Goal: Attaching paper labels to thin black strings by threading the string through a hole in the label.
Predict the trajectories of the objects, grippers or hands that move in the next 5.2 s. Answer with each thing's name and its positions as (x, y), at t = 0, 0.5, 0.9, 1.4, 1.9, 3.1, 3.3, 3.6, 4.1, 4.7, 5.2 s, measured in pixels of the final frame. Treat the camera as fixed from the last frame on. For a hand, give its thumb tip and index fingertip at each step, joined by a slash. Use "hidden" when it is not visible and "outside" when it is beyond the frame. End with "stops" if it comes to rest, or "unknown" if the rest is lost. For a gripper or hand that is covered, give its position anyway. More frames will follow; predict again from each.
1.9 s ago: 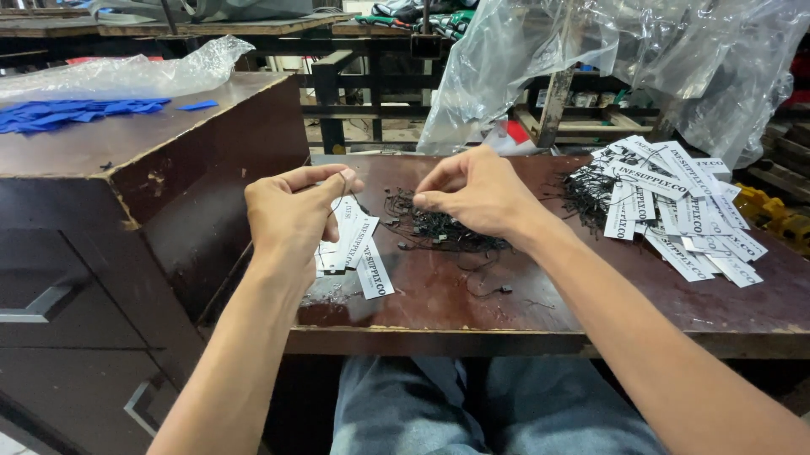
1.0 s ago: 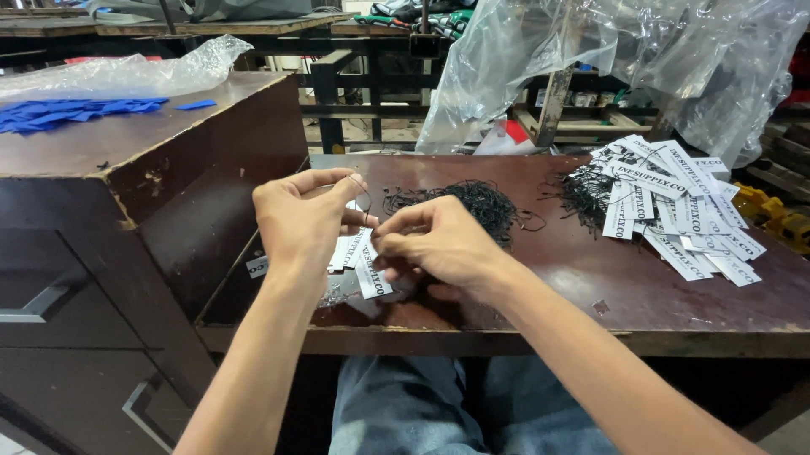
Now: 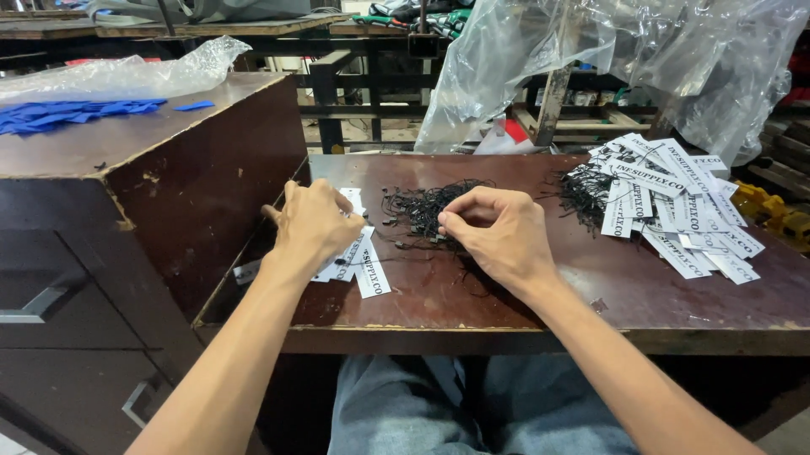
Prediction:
white paper label: (349, 209) (358, 210) (373, 208) (399, 164) (425, 214) (419, 246) (421, 243) (423, 240) (443, 247) (424, 225) (402, 204)
thin black string: (440, 227) (441, 228) (440, 226) (440, 228) (443, 220) (445, 219) (445, 219) (446, 216) (439, 212) (397, 197) (365, 187)
left hand: (358, 221)/(346, 211) (368, 220)/(354, 198) (384, 207)/(371, 175) (412, 166)/(409, 133) (439, 215)/(432, 192) (434, 213)/(448, 206) (436, 212)/(446, 205) (444, 211)/(449, 205) (439, 218)/(438, 208) (406, 200)/(403, 192) (372, 190)/(368, 185)
right hand: (441, 218)/(437, 214) (446, 219)/(442, 210) (443, 216)/(436, 206) (441, 217)/(437, 208) (442, 210)/(439, 207) (450, 205)/(443, 210) (449, 206)/(444, 211) (447, 210)/(442, 216) (445, 206)/(436, 205) (428, 219)/(427, 211) (424, 230)/(425, 217)

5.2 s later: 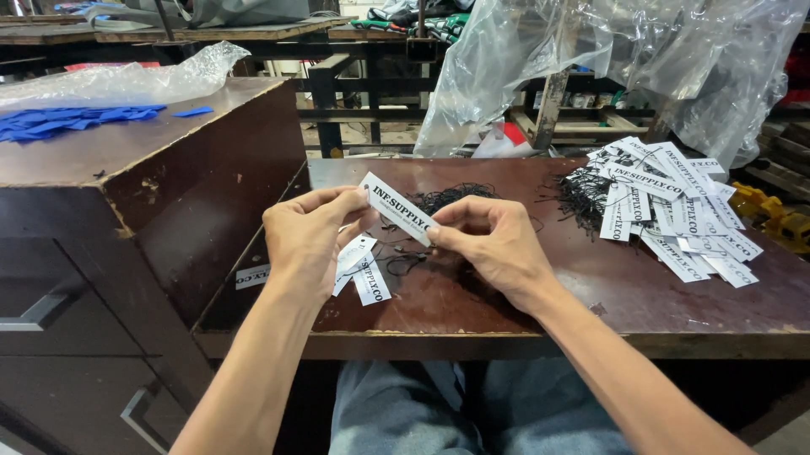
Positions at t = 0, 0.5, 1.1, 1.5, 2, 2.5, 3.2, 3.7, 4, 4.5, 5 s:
white paper label: (400, 210) (433, 205) (471, 191) (492, 181) (540, 174) (672, 173) (681, 191) stops
thin black string: (363, 192) (367, 198) (376, 191) (385, 186) (496, 166) (627, 196) hidden hidden hidden hidden hidden
left hand: (370, 195)/(367, 190) (350, 208)/(345, 204) (333, 207)/(329, 201) (328, 212)/(325, 205) (375, 229)/(373, 227) (362, 224)/(364, 227) (357, 219)/(362, 235) (353, 240)/(335, 224) (358, 245)/(364, 232) (377, 239)/(366, 223) (382, 239)/(343, 228)
right hand: (422, 234)/(424, 221) (469, 210)/(466, 197) (510, 200)/(508, 189) (526, 191)/(527, 184) (566, 200)/(567, 192) (658, 201)/(662, 205) (603, 201)/(610, 203) (488, 224)/(491, 209) (489, 230)/(492, 216) stops

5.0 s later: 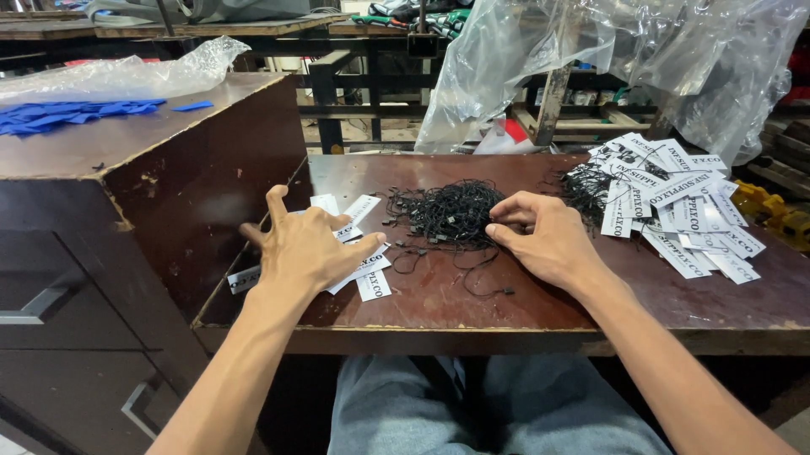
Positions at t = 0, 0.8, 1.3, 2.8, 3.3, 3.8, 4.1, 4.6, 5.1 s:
thin black string: hidden hidden hidden (471, 189) (467, 161) (463, 177) (455, 183) (419, 173) (392, 155)
tangled pile of black strings: (452, 214) (452, 214) (452, 214) (452, 214) (452, 214) (470, 219) (460, 217) (448, 222) (449, 219)
left hand: (381, 235)/(343, 224) (368, 228)/(352, 216) (369, 228)/(349, 214) (343, 238)/(330, 227) (383, 210)/(378, 214) (465, 197)/(465, 192) (442, 179)/(453, 183) (410, 146)/(423, 151) (366, 129)/(375, 128)
right hand: (493, 229)/(493, 213) (495, 229)/(493, 212) (492, 230)/(493, 213) (467, 182)/(466, 180) (479, 147)/(474, 146) (476, 165)/(467, 161) (485, 191)/(478, 179) (454, 228)/(454, 199) (491, 216)/(484, 201)

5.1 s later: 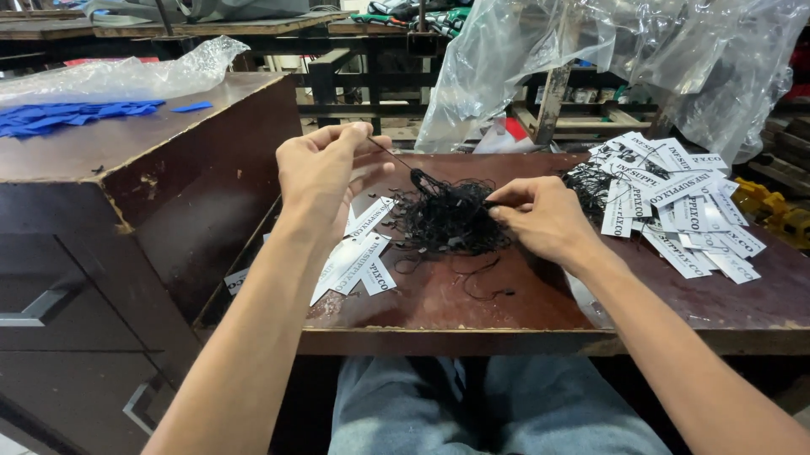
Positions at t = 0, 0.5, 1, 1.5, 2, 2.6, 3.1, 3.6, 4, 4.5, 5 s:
thin black string: (392, 155) (396, 165) (393, 172) (407, 171) (390, 150) (362, 144) (419, 211) (428, 222) (427, 218) (423, 221) (425, 247)
left hand: (366, 129)/(375, 129) (379, 137)/(384, 135) (364, 142)/(368, 141) (375, 133)/(380, 132) (366, 124)/(372, 121) (358, 134)/(363, 128) (401, 187)/(403, 180) (424, 218)/(418, 211) (432, 239)/(422, 233) (427, 262)/(421, 253) (307, 230)/(265, 196)
right hand: (491, 216)/(484, 201) (420, 201)/(408, 194) (434, 206)/(434, 216) (425, 199)/(417, 189) (435, 199)/(434, 187) (477, 205)/(476, 200) (436, 218)/(433, 229) (413, 197)/(406, 205) (422, 192)/(420, 185) (434, 182)/(440, 174) (431, 223)/(435, 211)

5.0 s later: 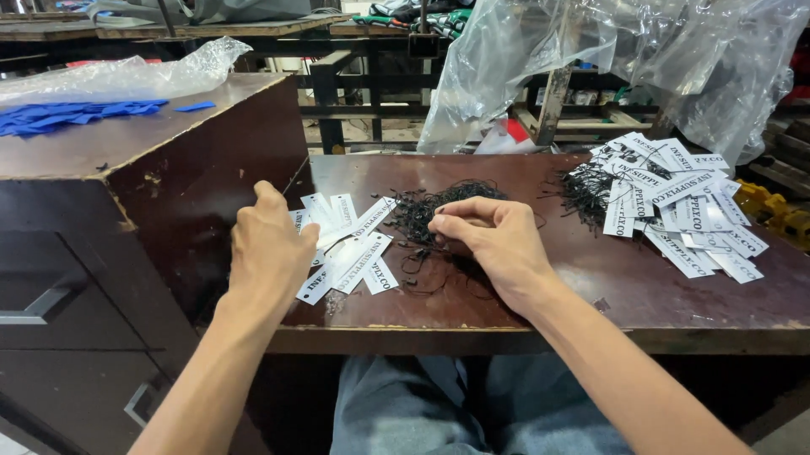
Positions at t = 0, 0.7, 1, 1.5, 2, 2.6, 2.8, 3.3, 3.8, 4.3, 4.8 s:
white paper label: (304, 222) (305, 218) (302, 221) (375, 229) (398, 232) (409, 229) (409, 238) (403, 247) (399, 256) (394, 248) (392, 219)
thin black string: (427, 246) (438, 241) (429, 245) (427, 242) (430, 236) (428, 229) (427, 223) (426, 218) (422, 216) (410, 211) (369, 188)
left hand: (309, 230)/(267, 196) (285, 227)/(276, 193) (299, 230)/(301, 205) (385, 216)/(359, 189) (389, 229)/(398, 193) (420, 221)/(421, 207) (431, 231)/(424, 215) (421, 214)/(427, 203) (414, 218)/(418, 211) (387, 208)/(388, 203) (368, 183)/(365, 189)
right hand: (433, 223)/(436, 210) (453, 208)/(451, 196) (437, 222)/(435, 212) (437, 214)/(434, 209) (424, 214)/(422, 208) (415, 212)/(418, 210) (422, 209)/(422, 207) (419, 218)/(418, 218) (412, 218)/(413, 216) (427, 217)/(426, 216) (401, 249)/(406, 230)

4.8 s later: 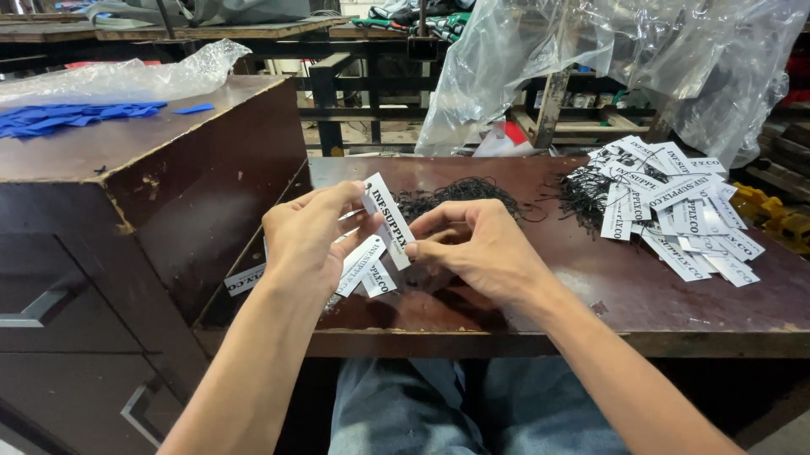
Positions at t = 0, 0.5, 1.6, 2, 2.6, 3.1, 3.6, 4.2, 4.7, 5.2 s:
white paper label: (390, 221) (411, 214) (434, 216) (445, 220) (494, 193) (673, 173) (668, 201) (665, 231) stops
thin black string: (367, 191) (362, 204) (351, 191) (354, 193) (446, 193) (629, 194) hidden hidden hidden hidden
tangled pile of black strings: (453, 202) (453, 202) (453, 202) (453, 202) (453, 202) (453, 202) (453, 202) (453, 202) (441, 213) (433, 215)
small pile of white labels: (348, 263) (348, 263) (348, 263) (348, 263) (348, 263) (348, 263) (348, 263) (348, 263) (335, 242) (339, 239)
left hand: (366, 186)/(364, 192) (352, 205)/(358, 207) (306, 178)/(307, 180) (302, 174)/(305, 179) (350, 208)/(349, 210) (384, 233)/(390, 241) (370, 225)/(379, 236) (324, 239)/(336, 244) (337, 256)/(330, 241) (335, 254)/(325, 239)
right hand: (399, 252)/(405, 233) (444, 216)/(441, 206) (468, 217)/(464, 206) (474, 217)/(471, 207) (522, 206)/(516, 193) (664, 197)/(694, 202) (649, 203)/(666, 216) (564, 194)/(567, 194) (456, 225)/(466, 199) (457, 216)/(454, 200)

